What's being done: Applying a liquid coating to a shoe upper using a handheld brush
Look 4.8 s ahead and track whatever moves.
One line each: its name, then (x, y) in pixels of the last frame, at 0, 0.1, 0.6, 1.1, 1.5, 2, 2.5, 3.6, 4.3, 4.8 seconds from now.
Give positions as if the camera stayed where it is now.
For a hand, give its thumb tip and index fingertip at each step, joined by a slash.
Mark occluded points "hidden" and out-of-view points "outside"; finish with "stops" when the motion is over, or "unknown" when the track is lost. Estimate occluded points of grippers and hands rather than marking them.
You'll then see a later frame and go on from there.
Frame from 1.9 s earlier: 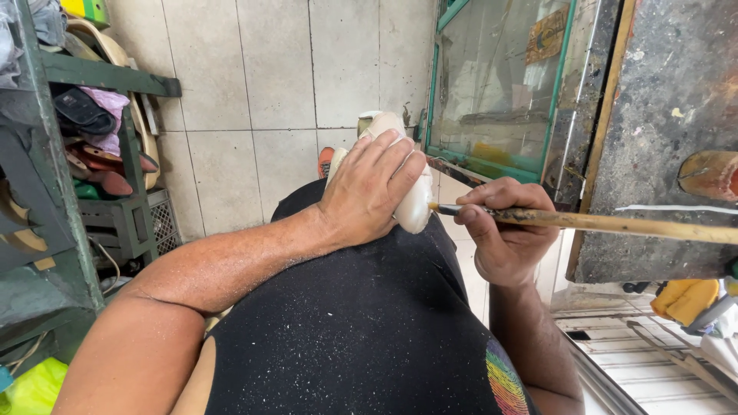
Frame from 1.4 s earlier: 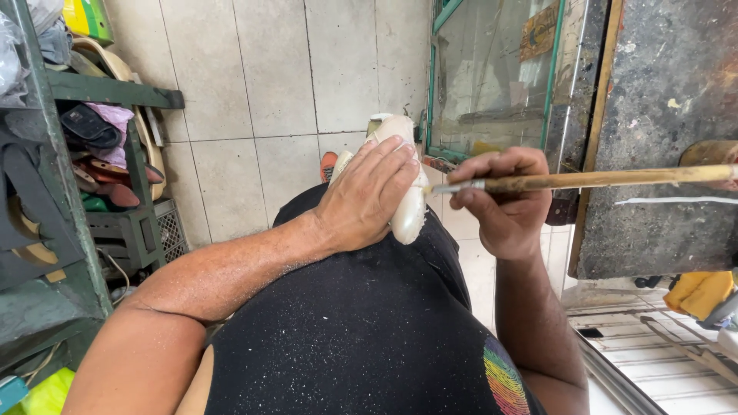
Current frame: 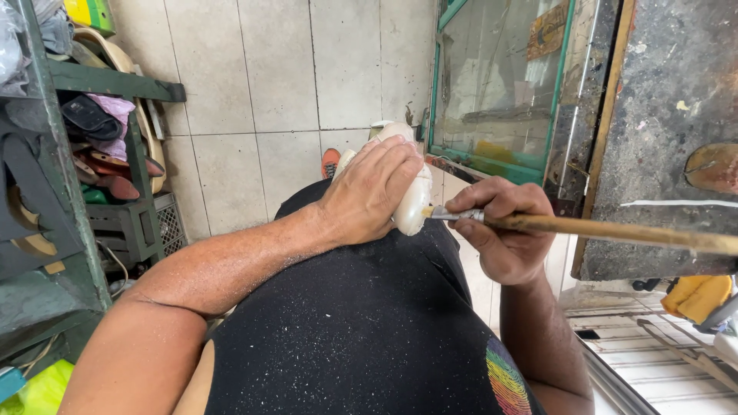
cream shoe upper with glittery strap: (409, 187) (409, 187) (413, 189) (410, 188) (418, 186) (420, 183) (347, 116) (404, 198) (403, 232) (396, 226)
long wooden-handled brush: (582, 227) (580, 240) (581, 265) (584, 190) (595, 180) (579, 140) outside outside outside (692, 296)
left hand: (409, 202)/(421, 162) (407, 202)/(421, 161) (390, 206)/(418, 160) (403, 205)/(419, 161) (415, 209)/(424, 169) (425, 219)/(422, 167) (349, 174)/(352, 61) (435, 118)/(467, 103) (478, 146)/(519, 114) (460, 150)/(498, 122)
right hand: (460, 218)/(497, 218) (455, 224)/(491, 225) (440, 232)/(472, 233) (463, 196)/(493, 187) (472, 183)/(497, 177) (466, 173)/(484, 166) outside outside (606, 158)/(650, 148) (535, 231)/(569, 241)

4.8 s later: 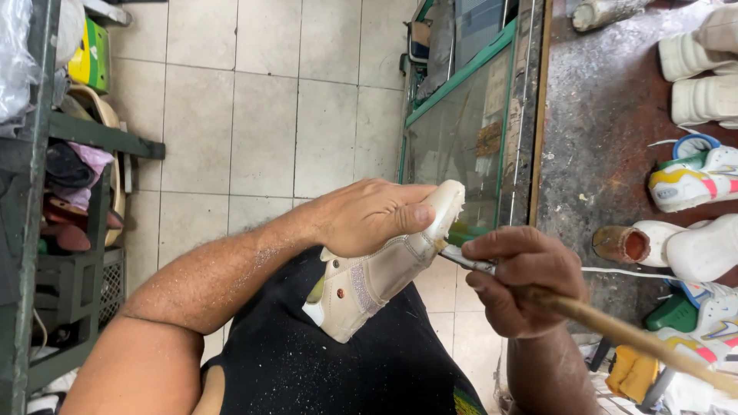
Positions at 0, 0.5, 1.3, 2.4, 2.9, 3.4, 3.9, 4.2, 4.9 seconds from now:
cream shoe upper with glittery strap: (378, 270) (377, 276) (383, 272) (385, 265) (384, 274) (374, 276) (367, 269) (363, 273) (340, 274)
long wooden-handled brush: (582, 312) (587, 282) (628, 213) (597, 212) (622, 170) (602, 181) (575, 189) (565, 226) (530, 227)
left hand: (430, 210)/(454, 197) (433, 217)/(411, 233) (432, 222)/(462, 201) (406, 208)/(441, 215) (417, 220)/(448, 214) (414, 212)/(444, 213) (416, 207)/(437, 208) (410, 209)/(415, 225) (383, 200)/(404, 214)
right hand: (482, 272)/(506, 278) (491, 266)/(522, 265) (517, 216)/(557, 205) (496, 227)/(523, 217) (526, 192)/(547, 185) (518, 196)/(538, 191) (487, 205)/(513, 202) (469, 219)/(496, 218) (436, 235)/(467, 228)

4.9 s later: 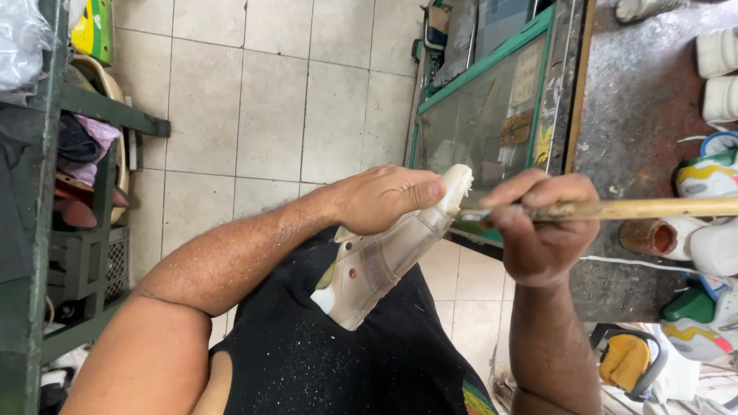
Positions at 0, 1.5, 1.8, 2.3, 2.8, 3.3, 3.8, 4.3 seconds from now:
cream shoe upper with glittery strap: (385, 254) (405, 282) (425, 277) (507, 267) (494, 251) (473, 255) (464, 260) (464, 263)
long wooden-handled brush: (594, 211) outside outside (724, 276) (715, 231) (662, 281) (644, 333) (628, 336)
left hand: (438, 180)/(447, 197) (408, 212)/(425, 233) (438, 210)/(446, 219) (567, 215)/(560, 208) (554, 194)/(542, 196) (523, 192)/(521, 190) (509, 192)/(500, 206) (510, 193)/(498, 209)
right hand: (491, 217)/(525, 211) (710, 242)/(719, 245) (704, 243)/(708, 253) (621, 268)/(650, 259) (614, 220)/(636, 219) (545, 254)/(575, 254) (521, 282)/(539, 290) (522, 282)/(531, 295)

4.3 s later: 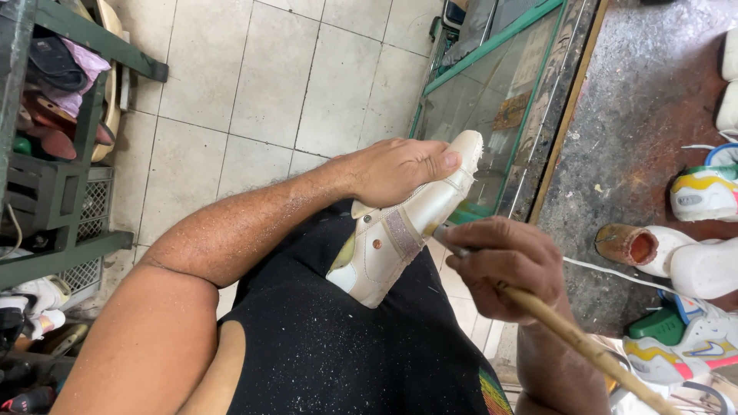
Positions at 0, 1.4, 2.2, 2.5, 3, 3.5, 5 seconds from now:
cream shoe upper with glittery strap: (405, 226) (406, 234) (401, 242) (401, 240) (399, 240) (399, 240) (407, 225)
long wooden-handled brush: (556, 323) (648, 235) (649, 201) (645, 199) (627, 229) (644, 167) (576, 243)
left hand: (461, 149)/(456, 175) (467, 175)/(466, 174) (463, 181)/(464, 177) (460, 179)/(460, 183) (454, 176)/(453, 187) (457, 182)/(475, 172) (451, 154)/(462, 166)
right hand: (456, 250)/(461, 265) (517, 216)/(552, 220) (535, 184)/(566, 189) (523, 196)/(559, 193) (494, 223)/(522, 229) (531, 185)/(557, 178) (451, 249)/(475, 241)

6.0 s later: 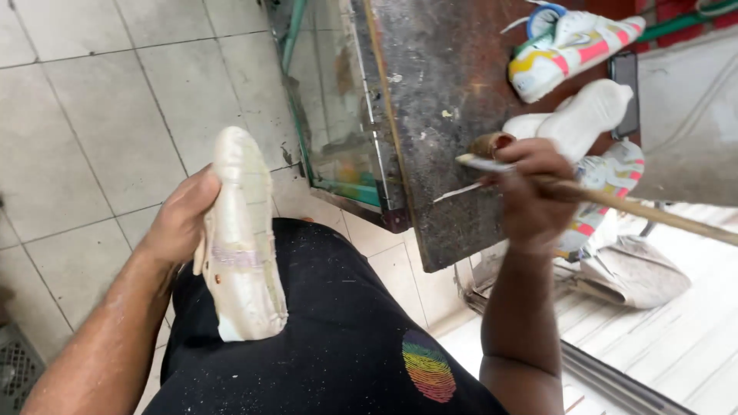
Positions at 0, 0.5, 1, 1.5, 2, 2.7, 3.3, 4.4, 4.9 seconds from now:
cream shoe upper with glittery strap: (243, 240) (256, 230) (260, 231) (293, 239) (292, 240) (287, 240) (277, 249) stops
long wooden-handled brush: (597, 198) (623, 188) (626, 178) (458, 223) (426, 219) (412, 242) (407, 225) (401, 237) (387, 221)
left hand: (212, 187)/(250, 183) (238, 191)/(265, 179) (237, 172)/(266, 177) (291, 170)/(307, 175) (290, 170)/(303, 178) (282, 170)/(298, 191) (264, 178)/(289, 211) (243, 184)/(258, 204) (249, 188)/(257, 200)
right hand: (495, 177)/(508, 181) (508, 154)/(516, 148) (548, 153)/(555, 156) (423, 245)/(437, 224) (361, 253)/(381, 239) (344, 294)/(361, 277) (342, 262)/(359, 248) (335, 276)/(353, 260) (314, 262)/(332, 245)

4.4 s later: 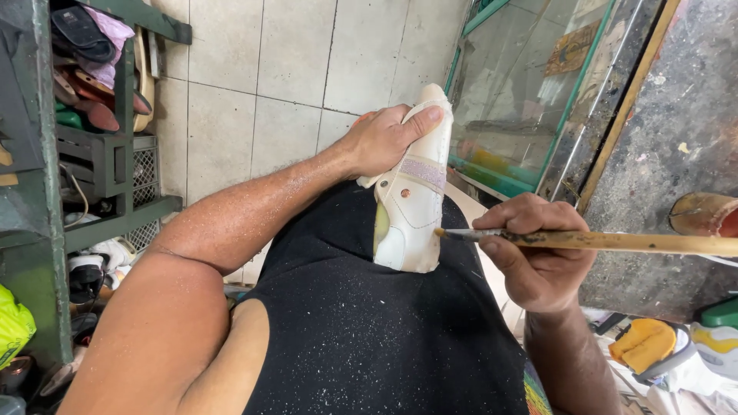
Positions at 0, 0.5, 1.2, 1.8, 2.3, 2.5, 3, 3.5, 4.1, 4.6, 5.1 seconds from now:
cream shoe upper with glittery strap: (416, 184) (419, 188) (423, 190) (423, 194) (422, 194) (420, 193) (417, 189) (413, 190) (389, 154) (478, 190) (488, 189)
long wooden-handled brush: (588, 240) (588, 215) (592, 272) (596, 250) (587, 275) (585, 292) (587, 272) (621, 250) outside outside outside
left hand: (441, 106)/(422, 135) (449, 111)/(425, 131) (458, 120)/(429, 134) (457, 126)/(427, 137) (453, 125)/(427, 138) (450, 120)/(427, 137) (442, 117)/(420, 138) (445, 119)/(424, 136) (383, 110)/(419, 124) (503, 143)/(555, 151) (509, 149)/(535, 101)
right hand: (483, 238)/(513, 233) (473, 213)/(504, 207) (476, 256)/(491, 265) (490, 231)/(504, 246) (474, 271)/(493, 278) (471, 276)/(487, 282) (469, 272)/(488, 267) (497, 198)/(524, 201) outside outside outside

